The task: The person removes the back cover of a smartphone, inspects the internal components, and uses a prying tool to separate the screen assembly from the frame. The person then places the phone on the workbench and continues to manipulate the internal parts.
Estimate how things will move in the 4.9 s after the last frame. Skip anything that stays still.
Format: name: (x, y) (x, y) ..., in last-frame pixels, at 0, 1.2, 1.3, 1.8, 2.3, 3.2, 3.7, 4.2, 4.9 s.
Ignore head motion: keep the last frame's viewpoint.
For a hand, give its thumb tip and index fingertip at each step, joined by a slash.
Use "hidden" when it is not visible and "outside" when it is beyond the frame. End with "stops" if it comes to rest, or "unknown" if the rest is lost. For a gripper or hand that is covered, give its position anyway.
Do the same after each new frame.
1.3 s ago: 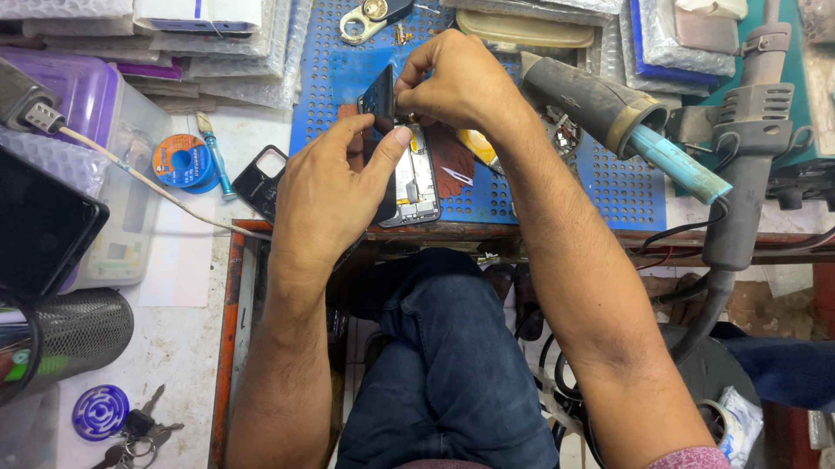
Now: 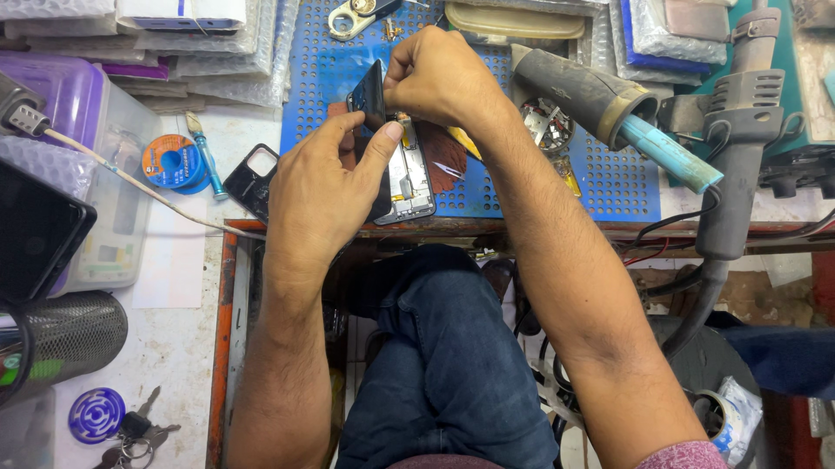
right hand: (389, 95)/(402, 91) (397, 104)/(399, 95) (395, 100)/(401, 96) (394, 97)/(403, 94) (395, 94)/(402, 88) (390, 107)/(398, 99) (417, 83)/(395, 76) (408, 111)/(399, 104) (422, 111)/(411, 104)

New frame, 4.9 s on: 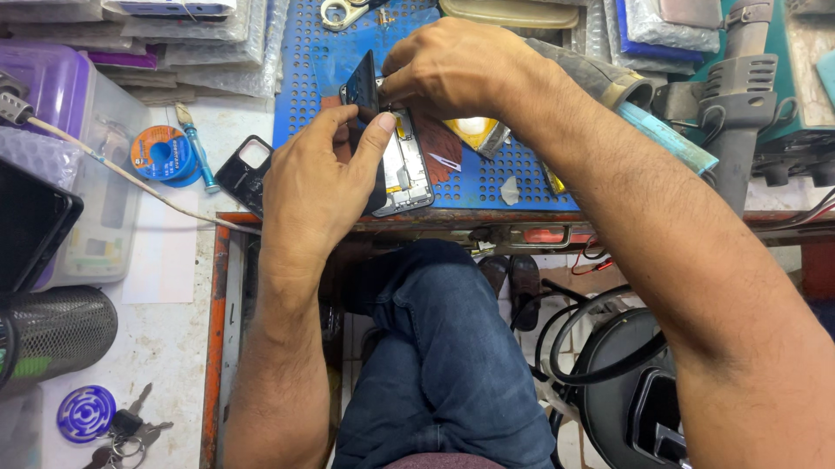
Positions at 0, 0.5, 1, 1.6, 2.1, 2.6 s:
left hand: (387, 122)/(350, 118) (387, 121)/(350, 116) (386, 121)/(349, 116) (388, 122)/(349, 115) (388, 118)/(350, 112) (385, 119)/(333, 107)
right hand: (415, 100)/(404, 93) (411, 108)/(407, 97) (413, 104)/(398, 92) (411, 103)/(401, 94) (408, 98)/(390, 81) (490, 74)/(476, 43)

